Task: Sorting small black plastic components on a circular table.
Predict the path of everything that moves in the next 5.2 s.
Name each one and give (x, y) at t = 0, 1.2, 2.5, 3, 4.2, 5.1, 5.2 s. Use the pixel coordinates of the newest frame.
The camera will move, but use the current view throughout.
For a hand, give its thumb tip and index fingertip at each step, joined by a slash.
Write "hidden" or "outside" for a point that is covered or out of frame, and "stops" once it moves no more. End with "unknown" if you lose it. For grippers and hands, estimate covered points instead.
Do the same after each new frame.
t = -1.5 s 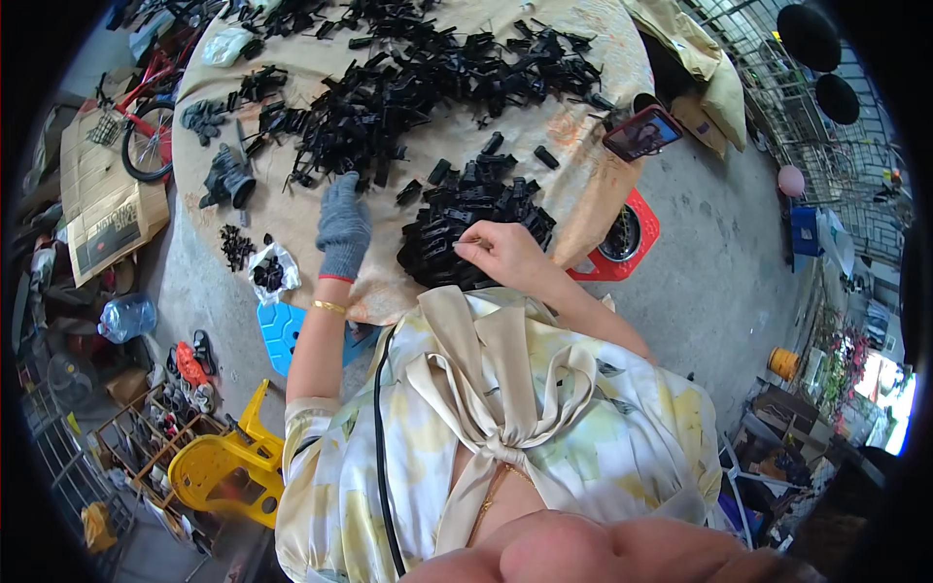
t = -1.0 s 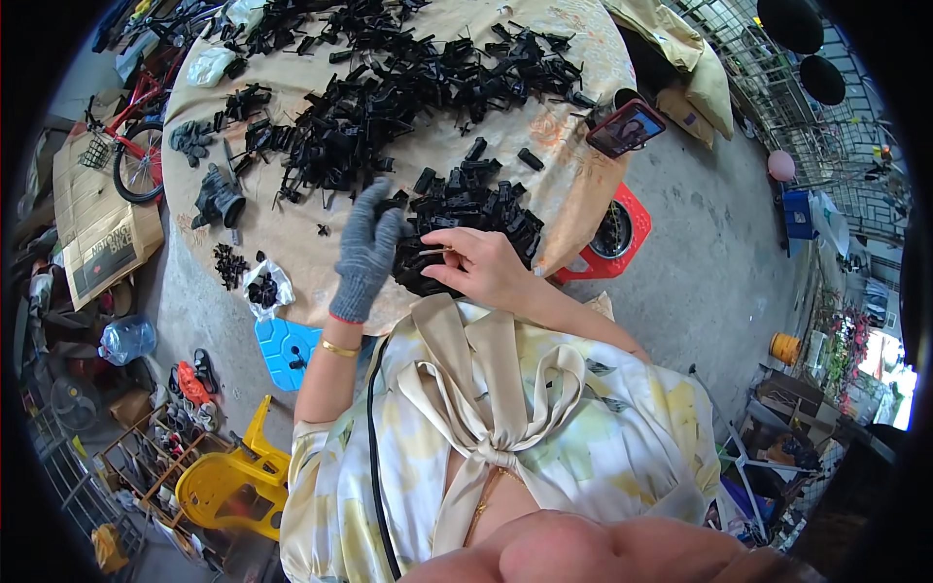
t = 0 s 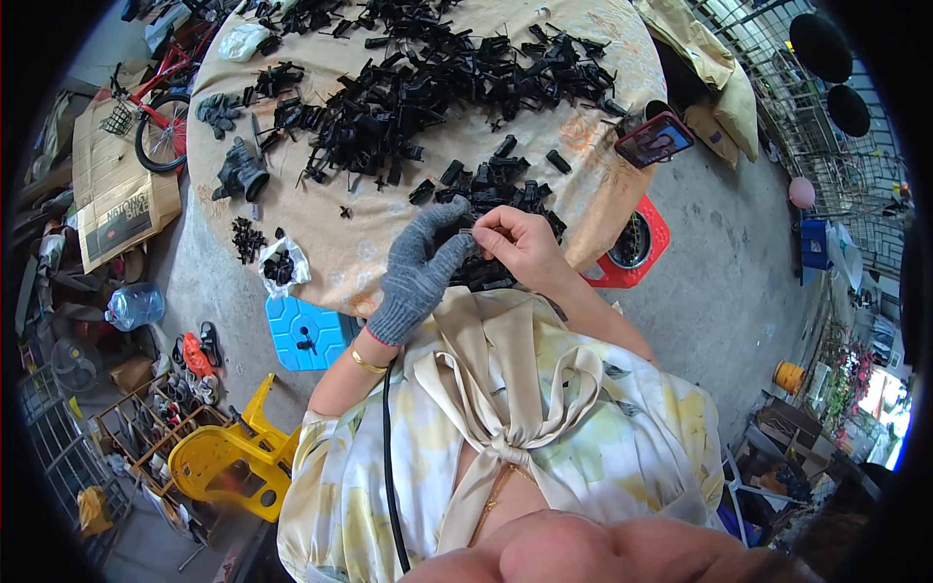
small metal blade tool: (469, 230) (478, 256) (454, 250) hidden (467, 226) (473, 234) (475, 237)
small black plastic part: (450, 233) (444, 245) (443, 253) hidden hidden hidden hidden
small black plastic part: (413, 152) (413, 152) (413, 152) (420, 141) (444, 233) (439, 250) (441, 252)
left hand: (467, 245)/(459, 213) (420, 232)/(435, 204) (453, 264)/(450, 237) (457, 272)/(446, 223) (452, 252)/(446, 222) (438, 240)/(430, 203) (431, 236)/(430, 200)
right hand: (476, 234)/(475, 236) (469, 266)/(475, 249) (459, 250)/(460, 250) (420, 154)/(432, 143) (470, 229)/(469, 220) (468, 248)/(468, 238) (470, 250)/(471, 237)

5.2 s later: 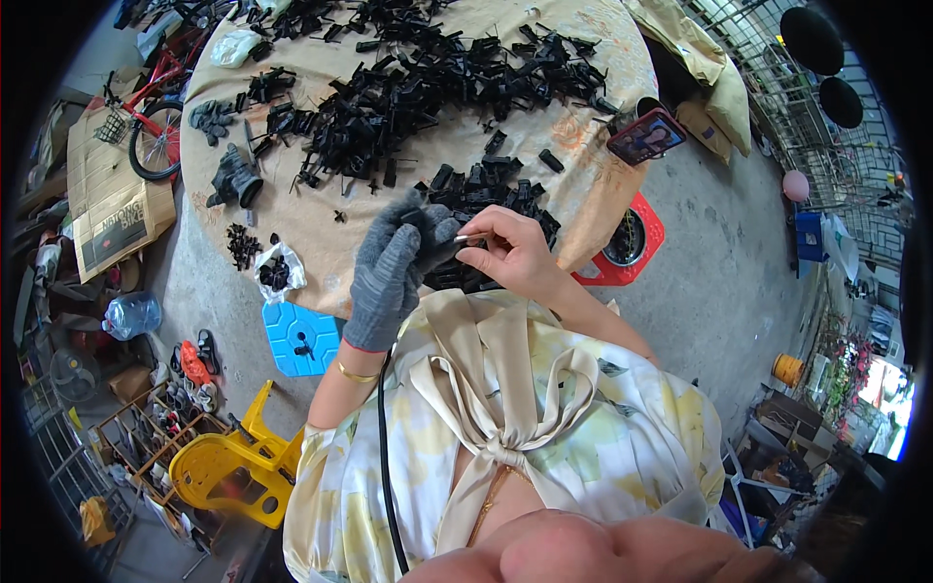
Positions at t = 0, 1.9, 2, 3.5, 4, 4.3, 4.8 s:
small metal blade tool: (469, 238) (487, 227) (490, 221) (452, 236) (482, 246) (477, 235) (457, 239)
small black plastic part: hidden (390, 176) (395, 179) (439, 244) (454, 245) (454, 243) (441, 241)
left hand: (426, 238)/(424, 202) (393, 183)/(384, 168) (394, 186)/(389, 171) (446, 243)/(445, 220) (434, 236)/(445, 205) (479, 267)/(465, 207) (461, 253)/(456, 224)
right hand: (465, 251)/(466, 238) (479, 235)/(479, 222) (479, 234)/(480, 216) (457, 235)/(456, 243) (471, 250)/(475, 235) (461, 252)/(472, 238) (464, 242)/(459, 250)

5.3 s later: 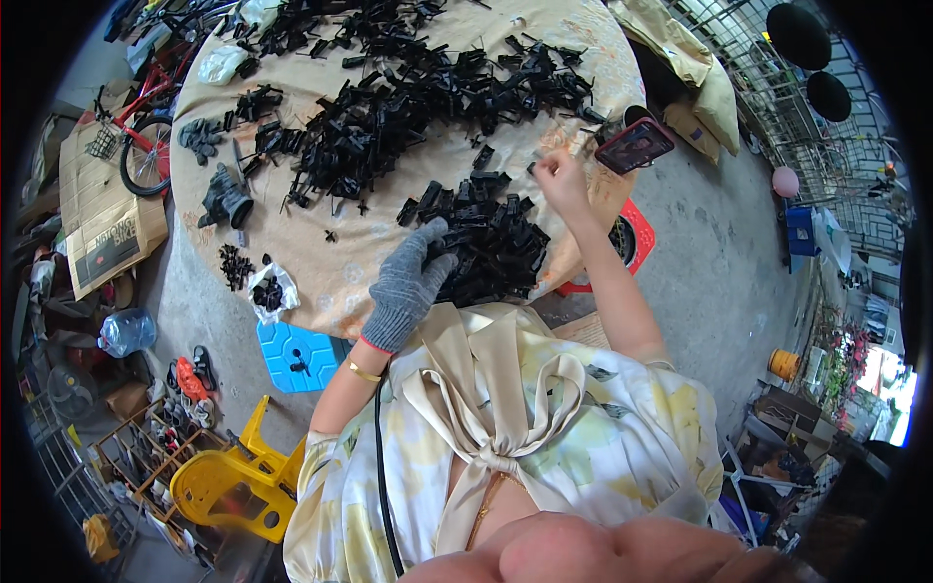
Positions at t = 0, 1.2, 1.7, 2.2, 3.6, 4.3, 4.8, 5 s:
small metal blade tool: hidden (463, 181) (458, 246) (453, 247) (442, 263) stops
small black plastic part: hidden (454, 203) (437, 258) (428, 253) (432, 265) (455, 280) (428, 264) (426, 272)
left hand: (448, 260)/(440, 226) (451, 235)/(448, 200) (432, 253)/(441, 232) (451, 274)/(427, 220) (443, 274)/(436, 235) (448, 295)/(455, 281) (448, 277)/(440, 251) (445, 278)/(435, 250)
right hand: (532, 170)/(538, 168) (461, 186)/(458, 175) (449, 255)/(446, 250) (441, 258)/(451, 251) (448, 264)/(448, 270) (463, 270)/(458, 263) (458, 265)/(456, 269) (455, 267)/(454, 270)

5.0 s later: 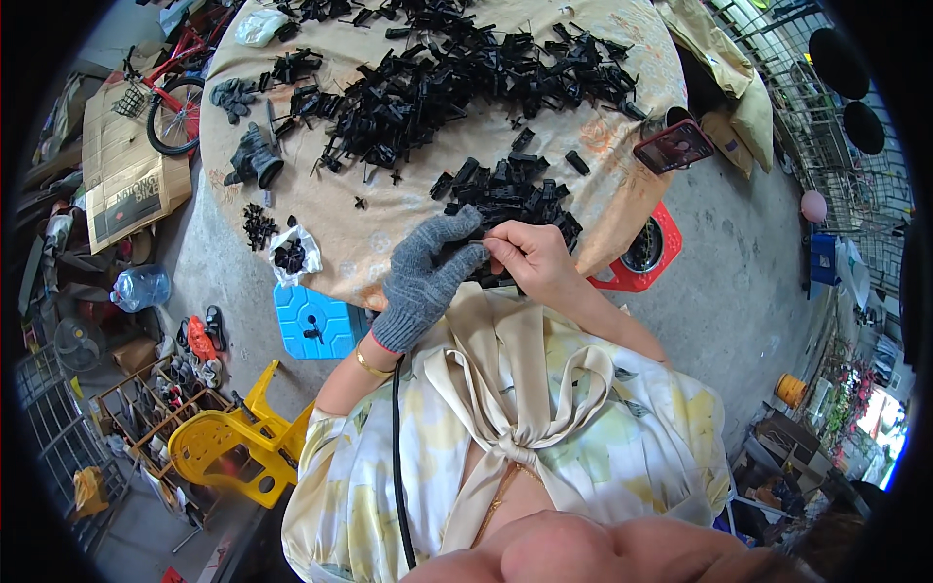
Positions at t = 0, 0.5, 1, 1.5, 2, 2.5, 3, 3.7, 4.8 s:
small metal blade tool: (478, 240) (488, 247) (499, 239) (454, 221) (476, 203) (460, 220) (480, 224) (467, 229) (469, 227)
small black plastic part: hidden hidden (378, 154) (435, 189) (451, 213) (443, 226) (433, 222) (450, 236) hidden
left hand: (476, 255)/(469, 225) (438, 223)/(438, 194) (385, 157)/(377, 137) (440, 196)/(431, 168) (467, 236)/(448, 186) (458, 233)/(449, 210) (416, 212)/(428, 181) (471, 255)/(460, 211) (417, 229)/(425, 204)
right hand: (488, 245)/(486, 248) (489, 255)/(495, 252) (496, 248)/(501, 240) (455, 228)/(457, 212) (462, 212)/(471, 212) (468, 223)/(464, 233) (471, 237)/(476, 226) (470, 234)/(469, 235) (474, 229)/(473, 228)

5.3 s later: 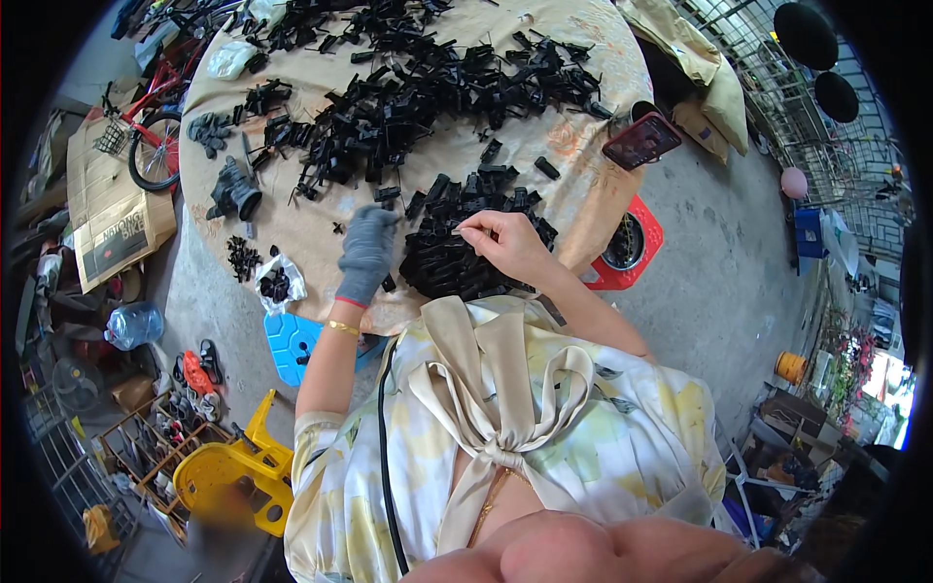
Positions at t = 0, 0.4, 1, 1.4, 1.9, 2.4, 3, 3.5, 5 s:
small metal blade tool: (461, 232) (447, 209) (457, 236) (437, 252) (434, 254) (444, 257) (444, 260) (443, 254) (440, 249)
small black plastic part: (407, 221) (416, 227) (447, 259) (420, 253) (419, 260) (428, 254) (427, 265) (426, 257) (423, 255)
left hand: (387, 228)/(390, 215) (415, 243)/(431, 213) (437, 266)/(450, 234) (440, 265)/(433, 232) (436, 266)/(427, 242) (443, 268)/(431, 227) (448, 273)/(435, 244) (448, 266)/(434, 237) (446, 262)/(431, 239)
right hand: (465, 233)/(462, 230) (444, 221)/(438, 209) (454, 245)/(446, 234) (449, 253)/(444, 252) (444, 257)/(436, 259) (458, 257)/(445, 254) (453, 264)/(444, 263) (453, 252)/(445, 252) (450, 249)/(442, 252)

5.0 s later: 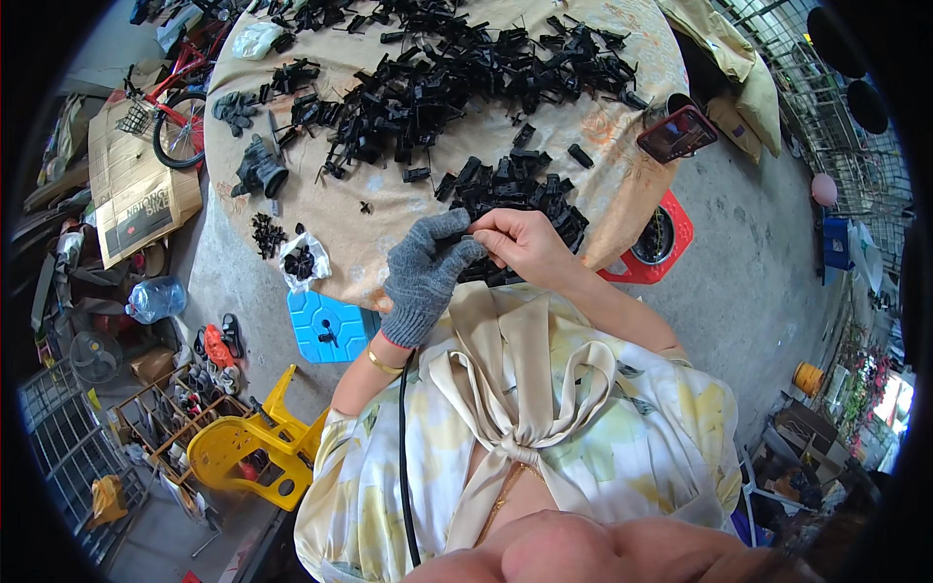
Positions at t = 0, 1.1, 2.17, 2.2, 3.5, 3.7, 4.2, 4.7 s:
small metal blade tool: (468, 235) hidden (477, 240) (476, 240) (474, 232) (474, 231) (485, 206) (474, 228)
small black plastic part: (450, 240) (490, 248) (457, 246) (457, 247) hidden hidden hidden hidden
small black plastic part: (417, 175) (417, 175) (417, 175) (417, 175) (462, 207) (472, 214) (466, 219) (458, 232)
left hand: (473, 249)/(459, 224) (458, 265)/(474, 236) (474, 253)/(465, 219) (473, 254)/(466, 222) (469, 233)/(476, 205) (467, 224)/(466, 186) (482, 240)/(459, 185) (473, 243)/(463, 215)
right hand: (478, 235)/(470, 238) (503, 240)/(502, 228) (490, 244)/(486, 246) (489, 245)/(486, 246) (483, 246)/(480, 234) (479, 242)/(481, 233) (488, 219)/(488, 223) (483, 230)/(479, 240)

